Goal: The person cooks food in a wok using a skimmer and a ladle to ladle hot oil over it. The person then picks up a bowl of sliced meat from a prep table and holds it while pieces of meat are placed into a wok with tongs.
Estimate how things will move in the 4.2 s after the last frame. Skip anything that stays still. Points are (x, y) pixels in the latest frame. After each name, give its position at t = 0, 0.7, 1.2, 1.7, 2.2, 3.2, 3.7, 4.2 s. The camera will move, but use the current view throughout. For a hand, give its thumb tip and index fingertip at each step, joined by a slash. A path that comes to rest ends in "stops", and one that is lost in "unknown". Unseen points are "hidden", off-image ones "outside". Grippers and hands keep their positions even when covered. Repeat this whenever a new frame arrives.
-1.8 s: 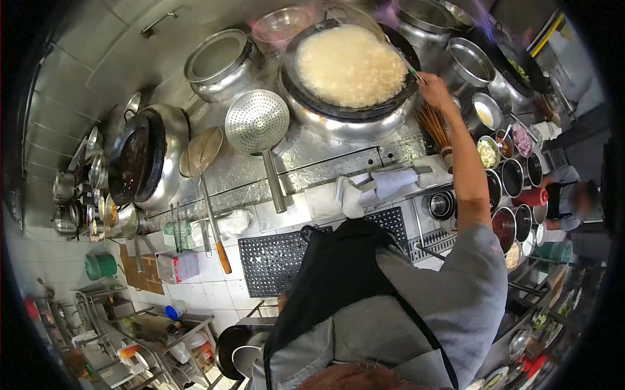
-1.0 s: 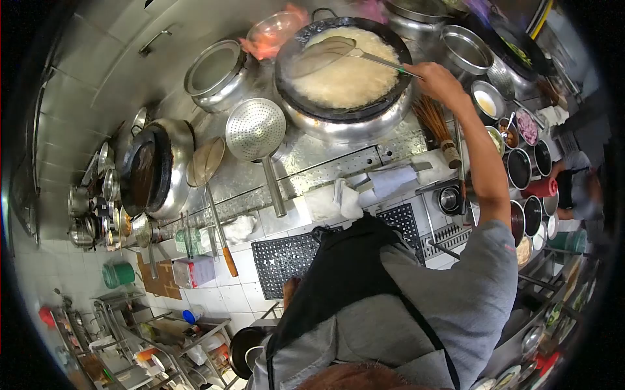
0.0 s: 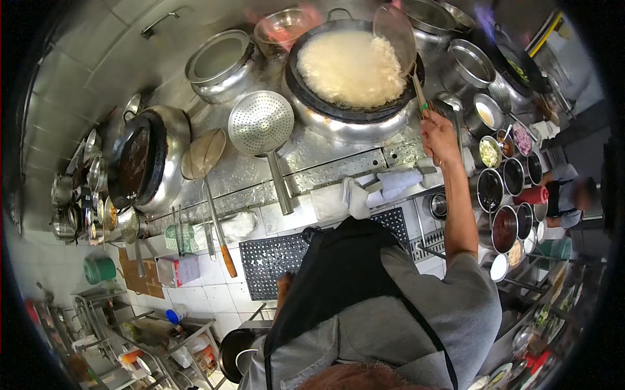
mesh skimmer with green-banded handle: (397, 45) (360, 51) (354, 51) (391, 36) (359, 29) (351, 55) (401, 55) (390, 22)
right hand: (424, 122)/(418, 117) (415, 131)/(407, 128) (412, 131)/(406, 120) (429, 103)/(425, 98) (422, 113)/(415, 104) (421, 131)/(413, 119) (424, 133)/(419, 124) (431, 118)/(426, 108)

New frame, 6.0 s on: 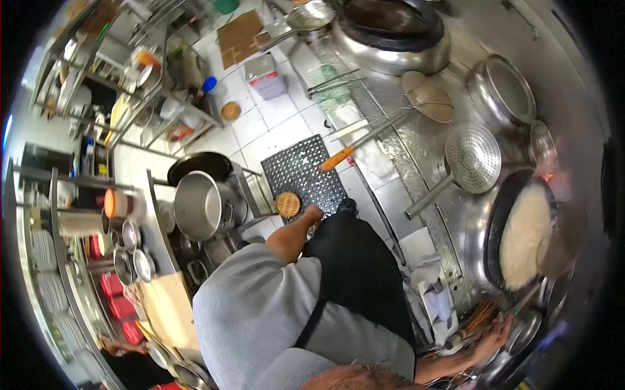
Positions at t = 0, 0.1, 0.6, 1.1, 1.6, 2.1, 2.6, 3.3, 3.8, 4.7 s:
mesh skimmer with green-banded handle: (559, 249) (567, 247) (575, 249) (540, 232) (542, 232) (541, 235) (553, 252) (550, 260) (549, 259) (536, 243)
left hand: (313, 222)/(313, 221) (316, 221)/(316, 221) (317, 226)/(317, 228) (324, 227)/(322, 228) (279, 237)/(282, 237) (292, 266)/(289, 266) (335, 208)/(332, 210) (318, 221)/(316, 218) (328, 204)/(325, 205) (319, 213)/(317, 213)
right hand: (501, 316)/(511, 309) (509, 315)/(517, 309) (519, 312)/(527, 308) (511, 294)/(516, 287) (507, 296)/(515, 288) (507, 298)/(518, 289) (507, 314)/(512, 308) (493, 325)/(499, 316) (499, 316)/(500, 310) (479, 322)/(485, 312)

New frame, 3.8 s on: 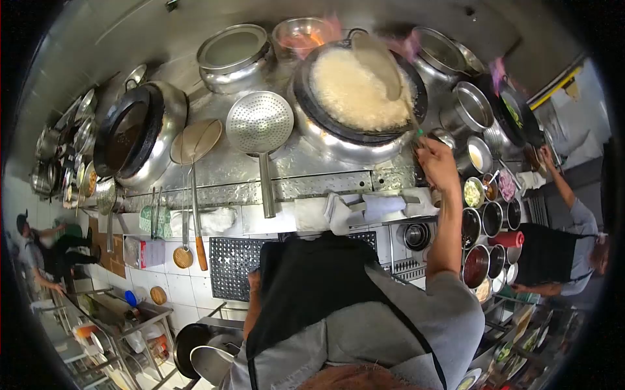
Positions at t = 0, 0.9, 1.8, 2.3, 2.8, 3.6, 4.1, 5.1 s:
mesh skimmer with green-banded handle: (379, 68) (349, 86) (372, 89) (360, 86) (402, 51) (374, 49) (355, 77) (385, 60)
left hand: (258, 267)/(259, 269) (265, 277)/(265, 278) (203, 283)/(210, 279) (201, 255)/(208, 250) (276, 294)/(274, 295) (273, 277)/(270, 278) (258, 281)/(260, 281) (262, 287)/(260, 288)
right hand: (419, 148)/(413, 144) (409, 179)/(403, 167) (435, 177)/(430, 162) (417, 170)/(413, 159) (430, 129)/(427, 130) (447, 139)/(446, 124) (421, 117)/(418, 106) (430, 124)/(426, 118)

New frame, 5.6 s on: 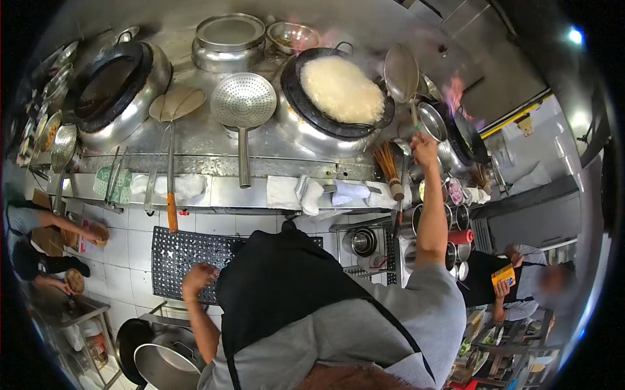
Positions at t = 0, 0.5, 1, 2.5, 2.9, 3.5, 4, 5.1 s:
mesh skimmer with green-banded handle: (402, 76) (386, 95) (378, 49) (381, 53) (373, 63) (399, 68) (397, 56) (377, 68)
right hand: (413, 138)/(411, 134) (398, 138)/(397, 140) (399, 135)/(399, 126) (396, 131)/(392, 125) (396, 148)/(393, 142) (408, 149)/(407, 140) (412, 151)/(411, 142) (393, 140)/(395, 129)

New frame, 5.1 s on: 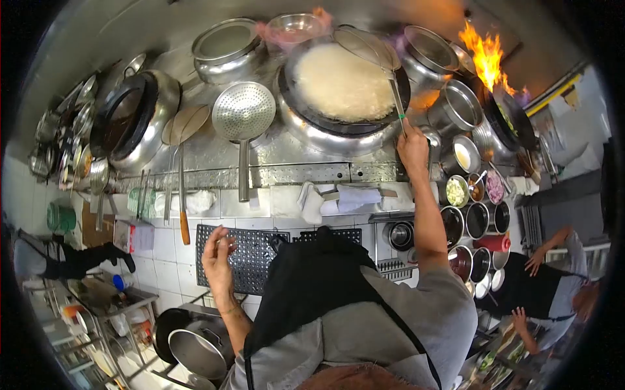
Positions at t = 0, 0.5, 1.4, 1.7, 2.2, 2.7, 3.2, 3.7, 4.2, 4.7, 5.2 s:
mesh skimmer with green-banded handle: (371, 51) (352, 71) hidden hidden hidden hidden hidden hidden hidden hidden hidden
steel bowl for sliced meat: hidden outside outside outside outside outside (120, 353) (85, 270) (87, 203) (79, 194) (85, 202)
metal tongs: (142, 194) (142, 194) (142, 194) (142, 194) (136, 201) (130, 209) (93, 241) (93, 242) (110, 118) (87, 177) (108, 110)
sliced raw meat: hidden hidden outside outside outside outside (123, 351) (89, 271) (92, 206) (84, 196) (90, 204)
left hand: (223, 240)/(221, 228) (281, 272)/(279, 264) (225, 339)/(227, 337) outside outside outside (139, 352)/(141, 354) (106, 278)/(107, 283) (101, 220)/(102, 224) (94, 205)/(94, 208) (100, 211)/(100, 215)
right hand: (404, 136)/(405, 121) (390, 137)/(388, 120) (150, 208)/(150, 205) (145, 182)/(157, 177) (138, 223)/(142, 210) (126, 216)/(130, 205) (95, 250)/(98, 247) (95, 233)/(90, 229) (112, 112)/(116, 105) (88, 170)/(87, 166) (110, 108)/(113, 100)

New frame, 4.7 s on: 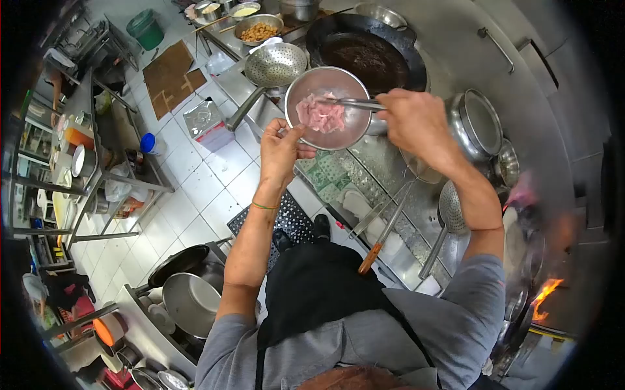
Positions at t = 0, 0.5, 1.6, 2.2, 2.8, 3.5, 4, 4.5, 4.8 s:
steel bowl for sliced meat: (328, 108) (295, 109) (293, 96) (301, 102) (333, 87) (315, 104) (335, 94) (323, 103) (317, 103)
metal tongs: (353, 103) (393, 48) (374, 60) (393, 56) (356, 86) (379, 80) (361, 108) (398, 78) (395, 85)
sliced raw meat: (320, 114) (293, 116) (291, 105) (301, 108) (327, 91) (312, 112) (335, 104) (383, 76) hidden
left hand: (302, 126)/(294, 128) (282, 129)/(274, 131) (279, 116)/(273, 119) (287, 120)/(279, 122) (308, 106)/(299, 109) (297, 123)/(290, 122) (313, 114)/(307, 116) (303, 120)/(297, 124) (298, 122)/(294, 121)
right hand: (384, 114)/(382, 103) (410, 60)/(416, 57) (399, 72)/(401, 60) (414, 64)/(418, 59) (391, 100)/(393, 89) (400, 94)/(401, 84) (387, 124)/(387, 113) (412, 90)/(418, 86) (419, 103)/(423, 92)

